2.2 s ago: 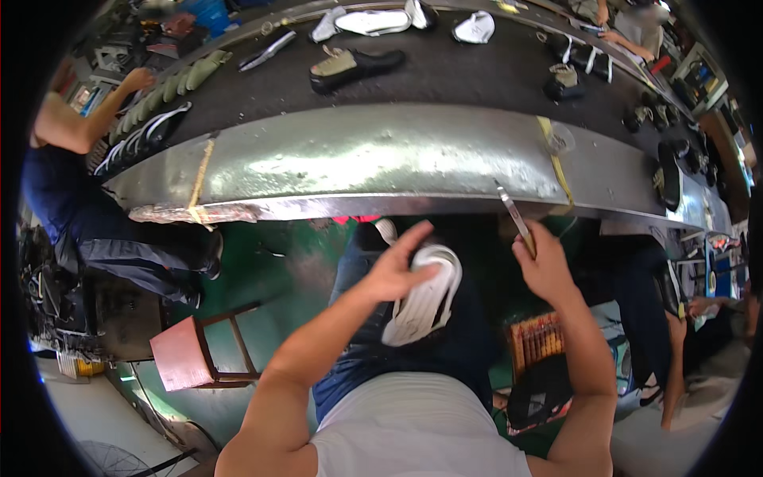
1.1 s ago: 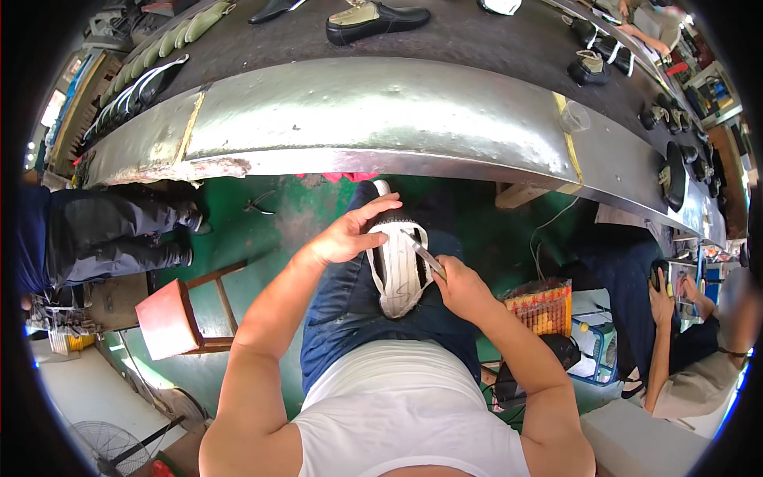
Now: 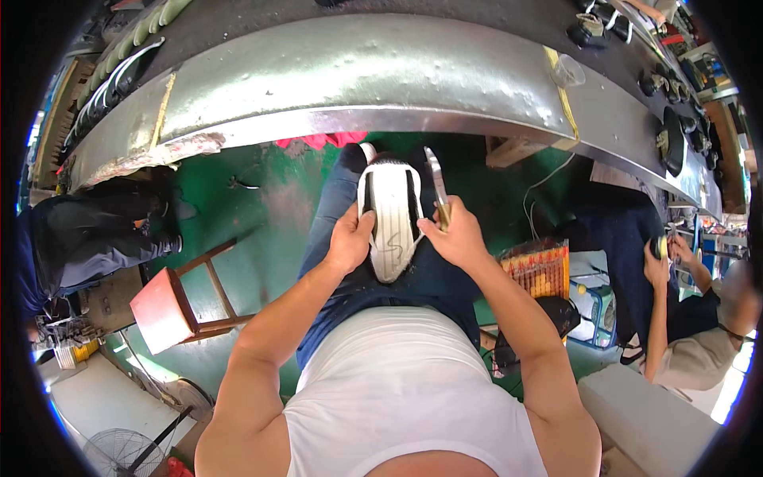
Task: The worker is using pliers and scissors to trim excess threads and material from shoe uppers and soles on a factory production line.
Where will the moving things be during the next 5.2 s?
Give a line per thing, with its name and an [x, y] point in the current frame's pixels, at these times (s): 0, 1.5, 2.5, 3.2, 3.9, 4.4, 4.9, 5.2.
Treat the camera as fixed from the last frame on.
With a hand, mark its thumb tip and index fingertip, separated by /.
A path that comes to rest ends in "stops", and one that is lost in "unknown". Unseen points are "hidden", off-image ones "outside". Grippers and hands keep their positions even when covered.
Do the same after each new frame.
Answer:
metal lasting pliers with yellow handles: [439, 191] [425, 265] [424, 221] [422, 196] [448, 226] [458, 233] [429, 249] [412, 241]
black shoe on a last with white underside: [390, 219] [411, 225] [412, 221] [411, 219] [409, 214] [403, 233] [411, 231] [398, 228]
left hand: [372, 218]/[376, 203] [401, 274]/[375, 217] [388, 231]/[380, 206] [406, 240]/[409, 203] [384, 265]/[369, 207] [419, 207]/[411, 190] [385, 242]/[388, 234] [374, 219]/[393, 207]
right hand: [421, 222]/[440, 210] [446, 280]/[443, 267] [453, 234]/[446, 210] [430, 211]/[444, 210] [451, 246]/[447, 250] [458, 256]/[458, 251] [447, 271]/[444, 252] [427, 263]/[436, 255]

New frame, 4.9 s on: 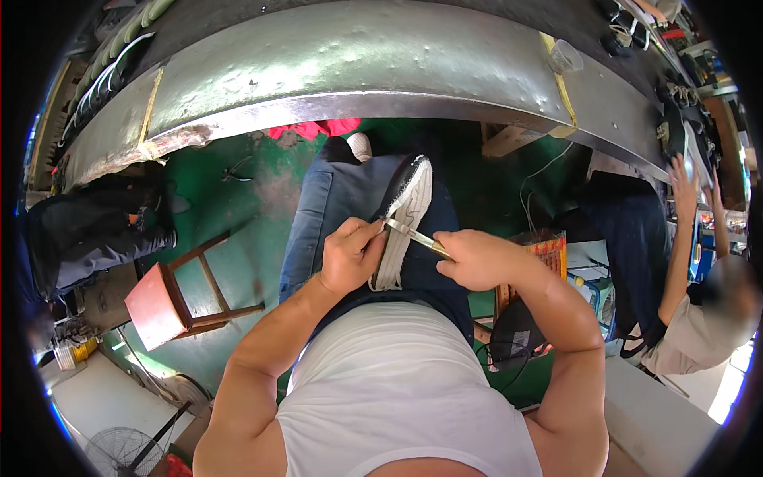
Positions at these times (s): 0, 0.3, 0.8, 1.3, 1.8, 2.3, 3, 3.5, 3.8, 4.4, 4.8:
metal lasting pliers with yellow handles: [421, 240] [403, 231] [416, 222] [437, 222] [418, 185] [417, 212] [412, 270] [410, 255] [407, 237] [498, 79] [498, 77]
black shoe on a last with white underside: [402, 221] [388, 218] [393, 216] [394, 217] [391, 217] [391, 218] [393, 219] [399, 218] [395, 215] [345, 30] outside
left hand: [375, 233]/[378, 224] [364, 209]/[384, 196] [385, 217]/[372, 183] [386, 216]/[393, 186] [382, 216]/[372, 187] [391, 217]/[373, 186] [390, 223]/[372, 195] [390, 255]/[366, 213] [391, 251]/[365, 211] [300, 53]/[301, 40] outside
right hand: [439, 263]/[437, 243] [419, 254]/[428, 246] [416, 247]/[417, 245] [435, 228]/[428, 241] [420, 198]/[433, 216] [419, 231]/[436, 232] [423, 289]/[435, 280] [417, 270]/[428, 263] [413, 250]/[428, 245] [500, 102]/[516, 86] [505, 94]/[523, 77]

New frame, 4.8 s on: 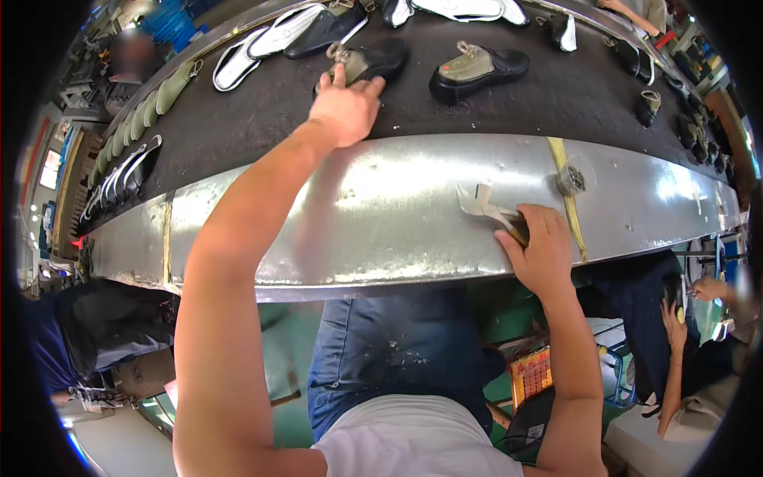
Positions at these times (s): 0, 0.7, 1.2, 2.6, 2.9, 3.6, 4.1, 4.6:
metal lasting pliers with yellow handles: [496, 213] [504, 247] [486, 221] [421, 367] [416, 342] [419, 347] [428, 336] [433, 328]
black shoe on a last with white underside: [364, 64] [383, 75] stops
black shoe on a last with white underside: [328, 30] [338, 21] [248, 204] [382, 373] [379, 368] [385, 367] [395, 363] [400, 353]
left hand: [366, 92]/[370, 71] [328, 48]/[310, 30] [227, 277]/[244, 231] [377, 341]/[376, 309] [375, 330]/[377, 309] [384, 335]/[385, 310] [401, 331]/[401, 302] [377, 367]/[378, 323]
right hand: [504, 233]/[523, 209] [505, 259]/[525, 230] [496, 237]/[513, 213] [423, 387]/[421, 385] [416, 359]/[418, 347] [428, 363]/[432, 352] [429, 360]/[438, 352] [425, 354]/[445, 331]

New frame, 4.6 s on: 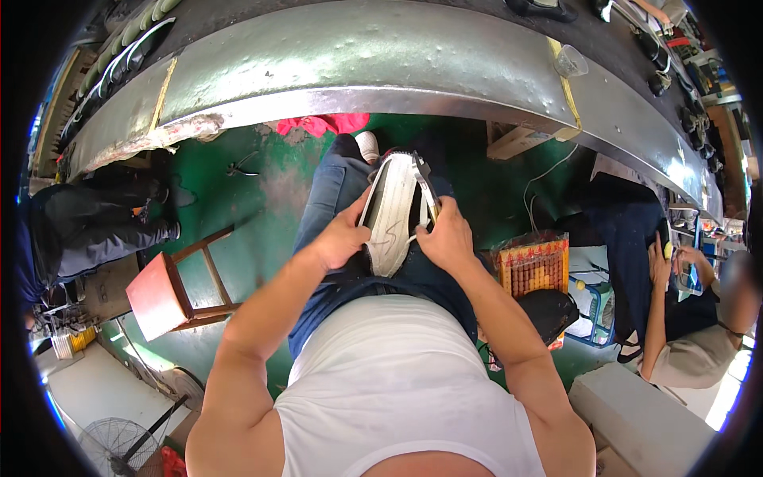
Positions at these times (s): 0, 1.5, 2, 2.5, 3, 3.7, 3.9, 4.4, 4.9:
metal lasting pliers with yellow handles: [429, 194] [417, 198] [426, 165] [414, 189] [417, 219] [384, 214] [382, 221] [378, 221] [399, 221]
black shoe on a last with white underside: [395, 213] [403, 206] [401, 203] [395, 210] [400, 207] [369, 196] [370, 195] [371, 192] [375, 198]
left hand: [367, 230]/[372, 184] [379, 210]/[370, 186] [393, 215]/[392, 179] [381, 235]/[363, 203] [388, 254]/[369, 210] [341, 212]/[337, 180] unknown
right hand: [418, 223]/[441, 200] [442, 211]/[442, 193] [431, 187]/[440, 183] [420, 206]/[437, 211] [419, 241]/[432, 242] [397, 237]/[402, 231] [388, 245]/[389, 234] [378, 244]/[378, 244] [402, 246]/[402, 250]

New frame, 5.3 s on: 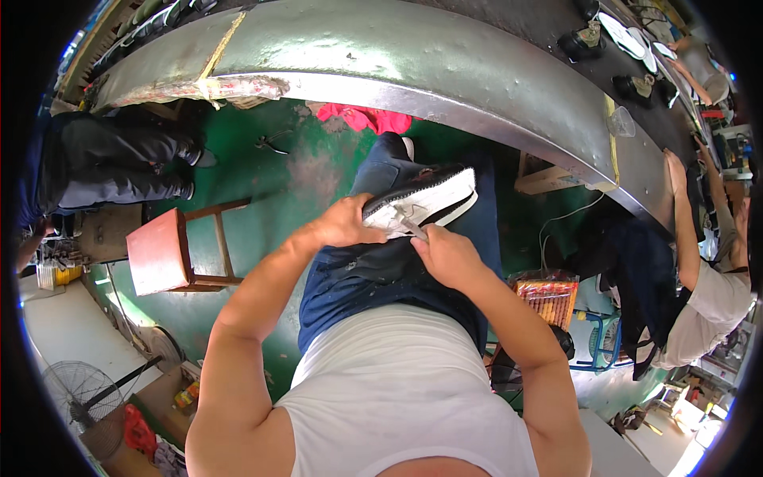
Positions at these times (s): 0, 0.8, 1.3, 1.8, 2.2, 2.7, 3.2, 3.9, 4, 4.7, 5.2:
metal lasting pliers with yellow handles: [414, 228] [483, 253] [473, 245] [456, 232] [465, 239] [454, 239] [455, 239] [469, 192] [463, 202] [451, 251] [454, 287]
black shoe on a last with white underside: [420, 202] [442, 231] [452, 233] [439, 232] stops
left hand: [382, 231]/[371, 206] [435, 229]/[433, 197] [437, 237]/[434, 236] [428, 201]/[444, 203] [442, 207]/[439, 195] [447, 198]/[443, 194] [454, 200]/[441, 196] [457, 209]/[423, 197] [454, 211]/[422, 200] [453, 203]/[433, 196] [444, 243]/[427, 200]
right hand: [416, 240]/[427, 232] [484, 279]/[484, 274] [482, 269]/[480, 265] [463, 252]/[472, 252] [462, 252]/[464, 263] [447, 252]/[444, 262] [446, 244]/[443, 260] [474, 206]/[480, 222] [467, 220]/[478, 234] [461, 262]/[469, 253] [467, 297]/[478, 294]

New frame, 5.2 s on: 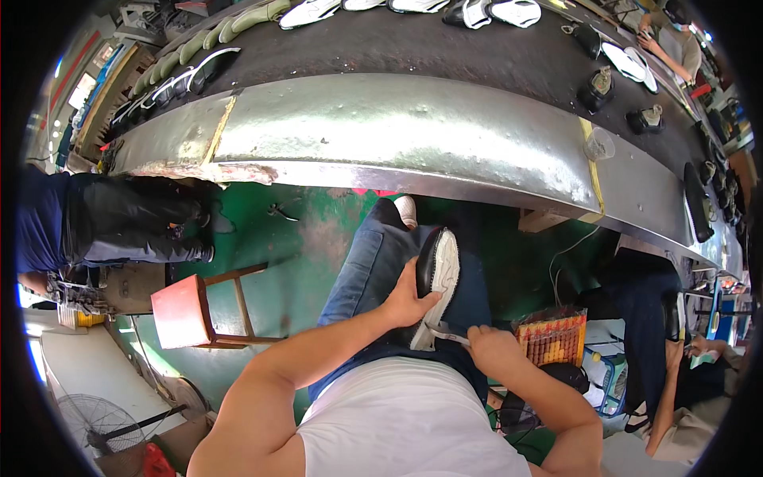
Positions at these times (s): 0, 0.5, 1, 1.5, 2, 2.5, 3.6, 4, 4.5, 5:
metal lasting pliers with yellow handles: [453, 337] [471, 331] [450, 299] [499, 302] [541, 167] [536, 155] [568, 177] stops
black shoe on a last with white underside: [434, 286] [433, 292] [426, 307] [417, 302] [419, 214] [444, 33] [484, 62] [506, 82] stops
left hand: [439, 296]/[421, 257] [426, 314]/[405, 270] [417, 339]/[398, 280] [397, 308]/[406, 271] [377, 211]/[430, 225] [406, 13]/[414, 32] [386, 365]/[386, 354] [353, 402]/[346, 405] [348, 259]/[346, 262] [311, 339]/[299, 329]
right hand: [466, 346]/[477, 342] [477, 346]/[476, 355] [452, 312]/[466, 322] [499, 311]/[494, 322] [540, 184]/[557, 187] [542, 164]/[554, 152] [469, 373]/[474, 361] [482, 375]/[483, 370] [518, 296]/[520, 295] [507, 378]/[510, 375]

